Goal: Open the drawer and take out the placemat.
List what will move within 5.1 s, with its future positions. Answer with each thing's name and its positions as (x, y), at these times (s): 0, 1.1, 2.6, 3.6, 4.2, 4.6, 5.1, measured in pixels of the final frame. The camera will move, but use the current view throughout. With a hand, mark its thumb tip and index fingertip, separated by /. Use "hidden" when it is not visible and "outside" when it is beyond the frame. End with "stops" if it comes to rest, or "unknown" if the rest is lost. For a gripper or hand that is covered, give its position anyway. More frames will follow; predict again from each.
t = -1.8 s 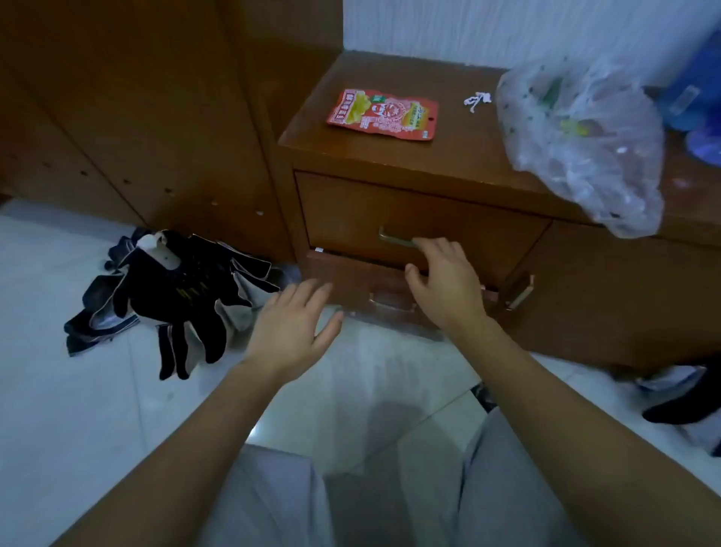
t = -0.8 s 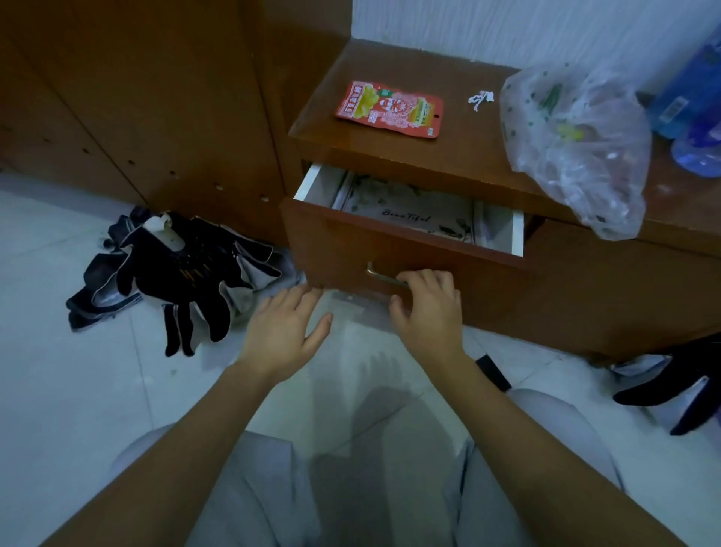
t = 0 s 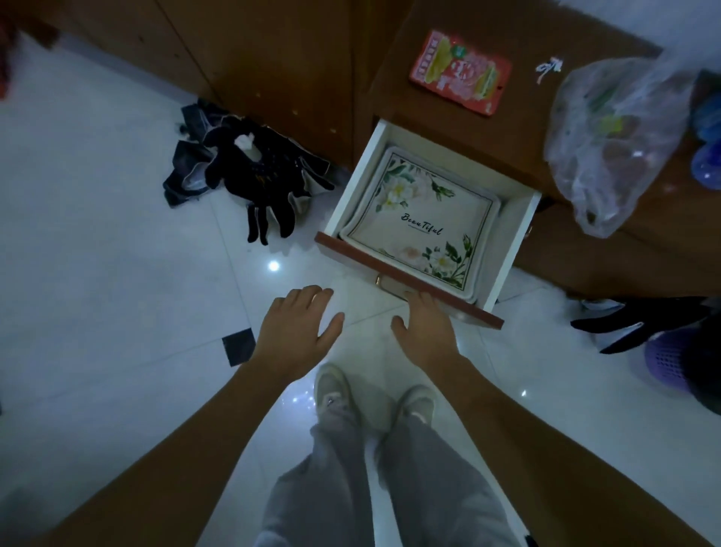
wooden drawer with white interior: (422, 231) (442, 220) stops
white floral 'Beautiful' placemat: (421, 222) (421, 213) (451, 196) (435, 210) (399, 252) (403, 246) (423, 247)
left hand: (337, 314)/(325, 297) (379, 265)/(351, 258) (378, 239)/(359, 219) (383, 219)/(378, 206) (350, 309)/(339, 298) (351, 269)/(338, 254) (358, 253)/(355, 234)
right hand: (396, 315)/(407, 291) (373, 242)/(350, 234) (402, 215)/(385, 183) (454, 253)/(454, 234) (453, 288)/(456, 273) (444, 267)/(454, 248) (486, 250)/(484, 229)

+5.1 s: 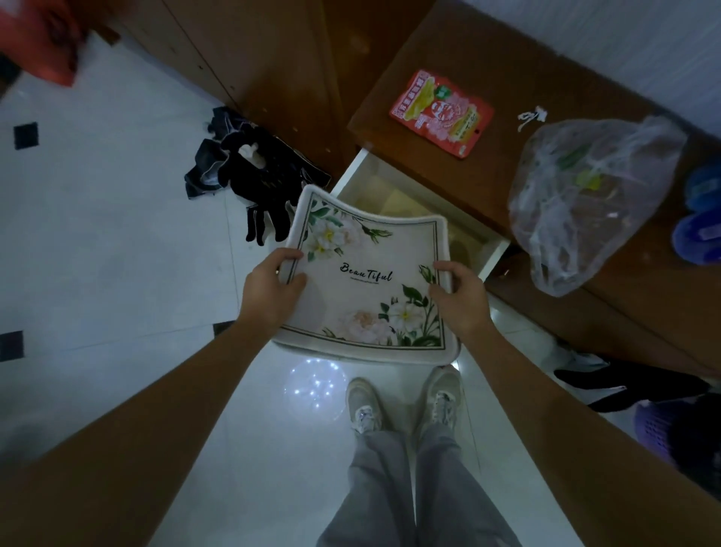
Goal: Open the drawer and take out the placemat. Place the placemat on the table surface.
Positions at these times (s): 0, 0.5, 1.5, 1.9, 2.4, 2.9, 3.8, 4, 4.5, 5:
white floral 'Beautiful' placemat: (366, 276) (348, 433) hidden hidden hidden hidden outside outside outside hidden
left hand: (301, 272)/(302, 254) (127, 512)/(68, 474) unknown
right hand: (431, 288)/(433, 267) (583, 367)/(570, 262) unknown

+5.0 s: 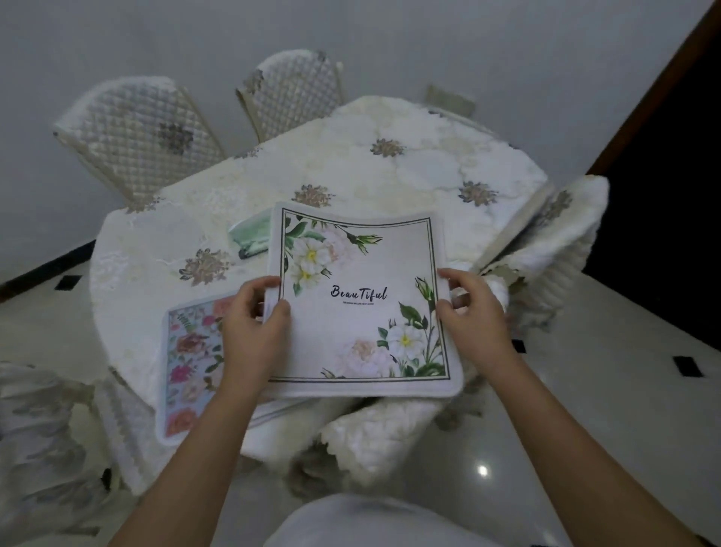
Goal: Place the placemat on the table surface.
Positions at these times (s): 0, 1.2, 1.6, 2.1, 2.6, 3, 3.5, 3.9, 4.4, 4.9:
white floral 'Beautiful' placemat: (358, 301) (657, 255) (527, 177) (478, 167) (472, 176) (461, 198) (452, 191) (452, 194) (451, 195) (449, 199)
left hand: (281, 305)/(282, 284) (592, 228)/(600, 211) (476, 176)/(476, 160) (447, 178)/(439, 169) (453, 185)/(438, 179) (451, 231)/(443, 225) (444, 224)/(437, 218) (442, 226)/(431, 222) (423, 192)/(412, 188) (419, 195)/(405, 196)
right hand: (442, 300)/(438, 271) outside (579, 178)/(575, 158) (504, 153)/(493, 141) (490, 162)/(477, 153) (497, 189)/(484, 183) (486, 180)/(474, 175) (487, 181)/(477, 175) (440, 174)/(427, 168) (442, 177)/(428, 171)

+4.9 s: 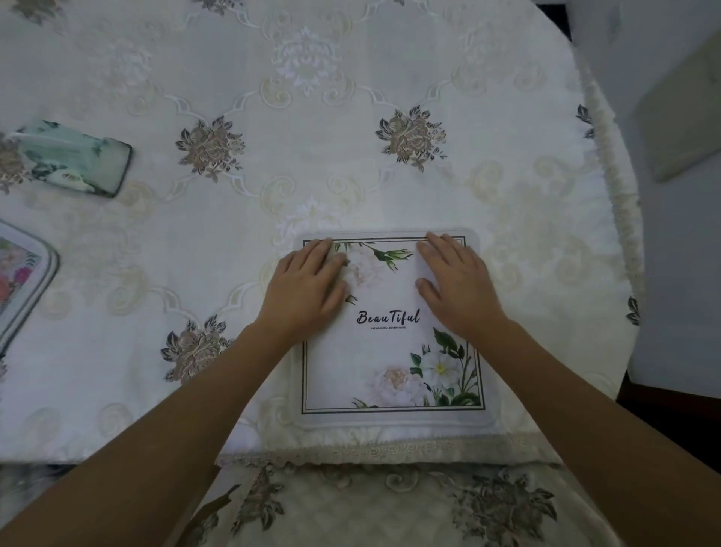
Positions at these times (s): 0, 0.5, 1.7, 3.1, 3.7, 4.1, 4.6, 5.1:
white floral 'Beautiful' placemat: (389, 324) (388, 322) (387, 307) (389, 307) (386, 307) (387, 312) stops
left hand: (340, 281)/(337, 258) (371, 272)/(364, 251) (325, 418)/(316, 388) (358, 465)/(356, 437) (318, 424)/(315, 395) (321, 329)/(315, 304) (372, 281)/(365, 255) (317, 290)/(306, 263)
right hand: (423, 277)/(424, 243) (387, 271)/(387, 240) (473, 408)/(481, 368) (424, 457)/(410, 418) (480, 424)/(474, 383) (460, 328)/(463, 290) (389, 275)/(390, 242) (446, 289)/(453, 251)

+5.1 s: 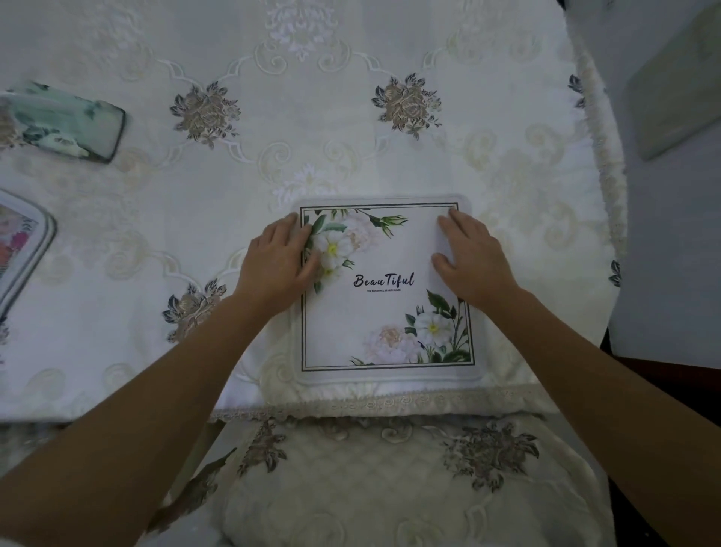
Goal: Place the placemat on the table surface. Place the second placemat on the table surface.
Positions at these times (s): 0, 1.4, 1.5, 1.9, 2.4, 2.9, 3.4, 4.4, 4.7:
pink rose-patterned placemat: (16, 242) (16, 242) (16, 242) (16, 242) (16, 242) (16, 242) (16, 242) (16, 242) (11, 258)
left hand: (316, 252)/(305, 229) (316, 513)/(290, 477) outside/(259, 531) outside outside outside outside outside outside
right hand: (439, 253)/(447, 216) (426, 457)/(414, 417) (390, 500)/(374, 458) outside outside outside outside outside outside

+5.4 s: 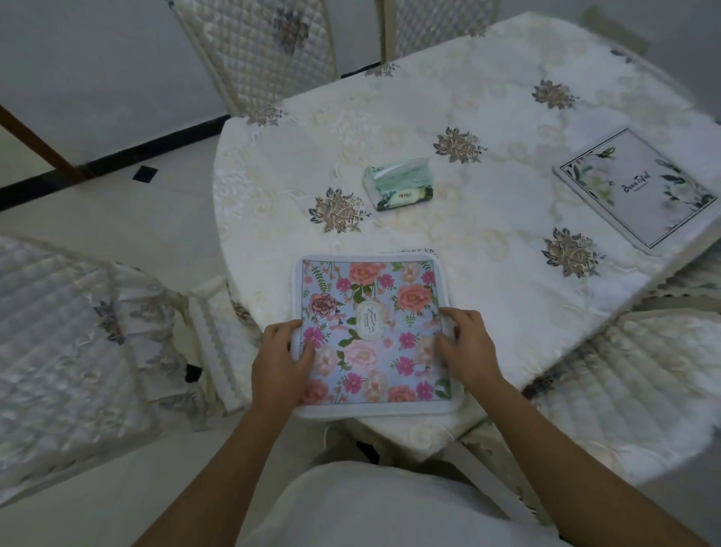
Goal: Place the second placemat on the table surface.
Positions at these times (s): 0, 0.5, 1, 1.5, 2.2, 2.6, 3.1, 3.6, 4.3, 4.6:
pink rose-patterned placemat: (371, 327) (397, 347) (467, 344) (492, 318) (508, 282) (523, 283) (518, 263) (506, 264) (514, 259) (507, 261)
left hand: (311, 341)/(299, 323) (340, 374)/(330, 356) (409, 377)/(400, 352) (429, 337)/(422, 313) (488, 316)/(477, 302) (515, 323)/(500, 310) (521, 282)/(511, 283) (481, 235)/(463, 230) (489, 281)/(479, 277) (483, 244)/(467, 228)
right hand: (439, 332)/(442, 310) (479, 342)/(471, 314) (568, 340)/(559, 307) (596, 320)/(589, 287) (578, 265)/(564, 241) (583, 249)/(564, 229) (583, 222)/(574, 200) (592, 270)/(589, 250) (549, 209)/(539, 189) (582, 254)/(581, 238)

